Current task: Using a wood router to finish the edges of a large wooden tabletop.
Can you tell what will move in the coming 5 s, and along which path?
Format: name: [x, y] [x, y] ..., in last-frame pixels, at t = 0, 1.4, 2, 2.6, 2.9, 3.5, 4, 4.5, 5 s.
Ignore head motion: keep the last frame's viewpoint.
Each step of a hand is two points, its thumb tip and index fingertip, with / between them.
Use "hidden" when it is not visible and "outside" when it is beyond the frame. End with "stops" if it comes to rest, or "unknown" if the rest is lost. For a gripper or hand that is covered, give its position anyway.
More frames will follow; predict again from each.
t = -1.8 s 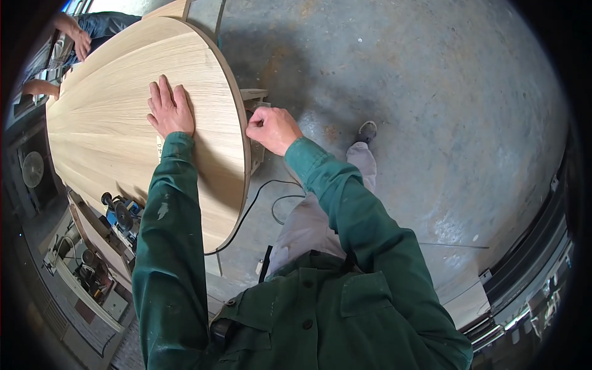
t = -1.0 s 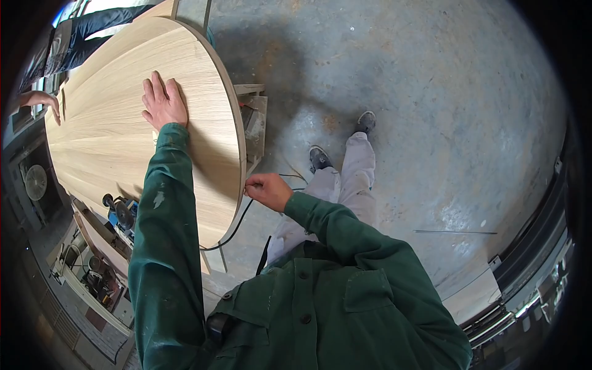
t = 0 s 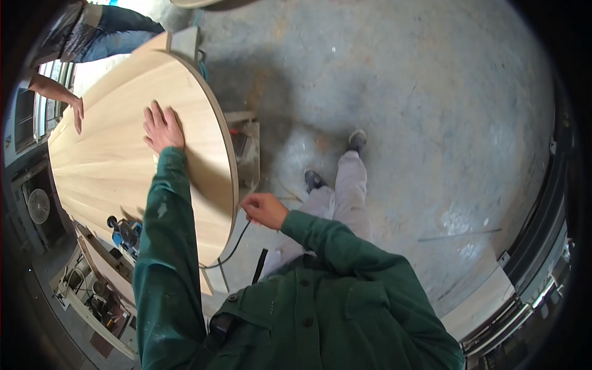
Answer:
left hand: [170, 109]/[153, 102] [155, 82]/[140, 91] [171, 49]/[145, 63] [181, 87]/[158, 89] [207, 82]/[172, 107] [154, 86]/[141, 109] unknown
right hand: [245, 206]/[244, 209] [393, 28]/[393, 36] outside outside outside outside outside [127, 12]/[124, 20] [69, 76]/[60, 89]

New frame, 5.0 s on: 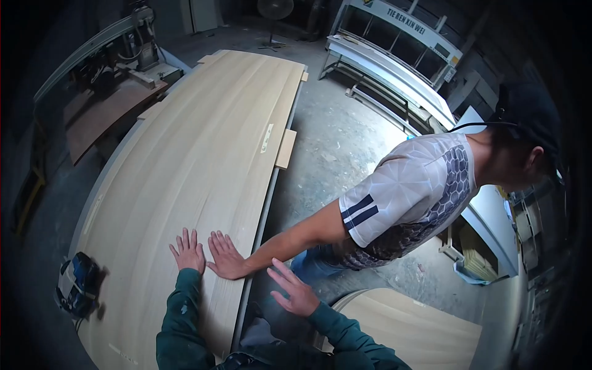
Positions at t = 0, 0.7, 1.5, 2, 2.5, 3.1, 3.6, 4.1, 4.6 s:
left hand: [200, 247]/[193, 231] [201, 212]/[191, 198] [189, 168]/[175, 174] [277, 95]/[270, 88] [324, 81]/[320, 77] [317, 59]/[316, 60] [290, 61]/[288, 63] [288, 55]/[286, 57] [284, 43]/[284, 44]
right hand: [275, 294]/[270, 270] [306, 270]/[301, 259] [329, 160]/[326, 156] [358, 172]/[358, 176] [352, 112]/[352, 115] [340, 89]/[340, 92] [328, 72]/[328, 73] [316, 52]/[317, 53] [317, 52]/[318, 52]

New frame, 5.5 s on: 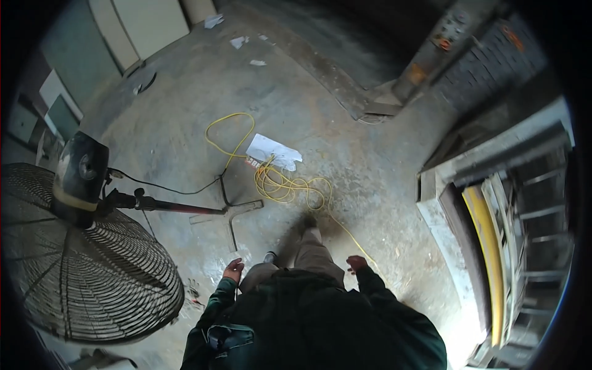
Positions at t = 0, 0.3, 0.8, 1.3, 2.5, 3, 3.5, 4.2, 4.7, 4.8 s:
orange power strip: [253, 163] [253, 163] [253, 163] [253, 163] [253, 178] [263, 254] [315, 314] [295, 339] [313, 298] [305, 301]
long yellow power cord: [282, 184] [282, 184] [282, 184] [277, 187] [288, 297] [245, 361] [264, 367] outside outside outside
left hand: [243, 266]/[240, 260] [261, 286]/[260, 287] [301, 251]/[289, 247] [300, 247]/[286, 244] [311, 339]/[295, 323] outside [295, 352]/[285, 348] outside outside outside
right hand: [343, 266]/[346, 264] [334, 194]/[334, 192] [287, 168]/[286, 161] [287, 202]/[288, 200] [277, 265]/[251, 258] [281, 310]/[280, 305] outside [287, 290]/[277, 297] [328, 312]/[314, 323] [324, 322]/[310, 332]

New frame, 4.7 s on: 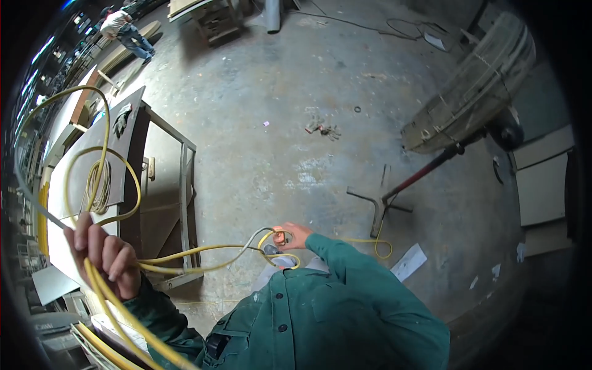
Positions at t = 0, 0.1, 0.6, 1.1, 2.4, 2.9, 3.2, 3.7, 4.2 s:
orange power strip: [279, 237] [281, 229] [302, 149] [262, 100] [231, 103] [226, 106] [233, 111] [266, 133] [305, 180]
long yellow power cord: [157, 262] [150, 259] [215, 212] [199, 117] [245, 64] [242, 91] [242, 103] [277, 134] [324, 185]
left hand: [71, 226]/[84, 242] [95, 221]/[106, 221] [178, 193]/[189, 195] [183, 101]/[192, 106] [217, 69]/[230, 73] [214, 71]/[230, 77] [219, 83]/[231, 89] [246, 115]/[261, 122] [299, 169]/[316, 175]
right hand: [283, 249]/[278, 229] [279, 241]/[275, 221] [259, 159]/[270, 139] [217, 85]/[224, 67] [243, 64]/[243, 67] [240, 99]/[236, 106] [241, 103]/[241, 105] [263, 126]/[263, 128] [287, 165]/[300, 178]

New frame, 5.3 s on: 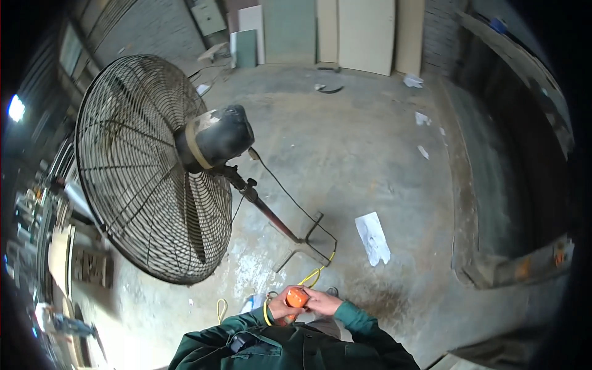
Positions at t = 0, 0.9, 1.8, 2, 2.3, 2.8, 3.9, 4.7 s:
orange power strip: [295, 300] [308, 343] [306, 303] [299, 299] [302, 305] [282, 334] outside outside
long yellow power cord: [310, 277] [271, 339] [266, 302] [266, 302] [264, 304] [254, 313] [249, 340] [258, 332]
large pedestal fan: [190, 162] [190, 162] [190, 162] [190, 162] [195, 172] [208, 183] [196, 188] [196, 191]
left hand: [303, 313]/[303, 289] [323, 346]/[308, 334] [323, 298]/[300, 297] [316, 297]/[294, 294] [319, 304]/[299, 300] [295, 332]/[276, 326] outside outside
right hand: [309, 304]/[304, 286] [307, 229]/[305, 201] [251, 105]/[252, 90] [261, 159]/[261, 148] [236, 194]/[238, 175] [229, 185]/[239, 163] [224, 183]/[234, 159] [237, 204]/[241, 176]

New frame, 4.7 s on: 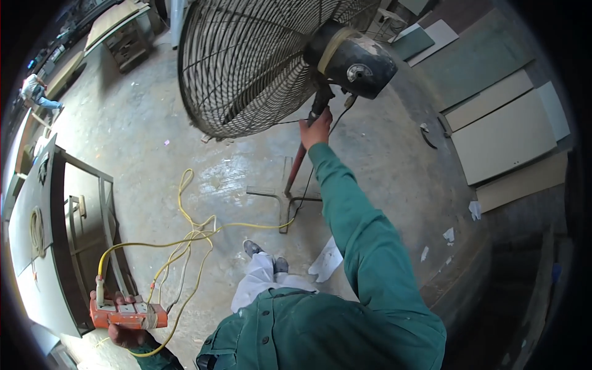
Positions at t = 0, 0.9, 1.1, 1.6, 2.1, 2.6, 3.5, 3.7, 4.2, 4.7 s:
orange power strip: [129, 314] [66, 322] [47, 282] [35, 160] [45, 121] [57, 74] [70, 50] [76, 48] [89, 44] [101, 38]
long yellow power cord: [197, 233] [84, 289] [108, 250] [72, 96] [70, 73] [80, 42] [82, 32] [84, 39] [79, 52] [107, 44]
large pedestal fan: [301, 74] [368, 59] stops
left hand: [113, 327]/[95, 288] [56, 330]/[50, 296] [39, 287]/[37, 255] [29, 159]/[32, 151] [41, 119]/[44, 116] [54, 72]/[57, 70] [69, 48]/[71, 46] [75, 45]/[80, 43] [90, 42]/[96, 40] [81, 78]/[82, 80]
right hand: [298, 121]/[326, 108] [175, 274]/[160, 250] [148, 251]/[147, 245] [107, 114]/[108, 120] [96, 73]/[97, 77] [96, 49]/[96, 52] [87, 34]/[87, 35] [85, 40]/[86, 40] [91, 41]/[94, 43] [98, 39]/[104, 37]

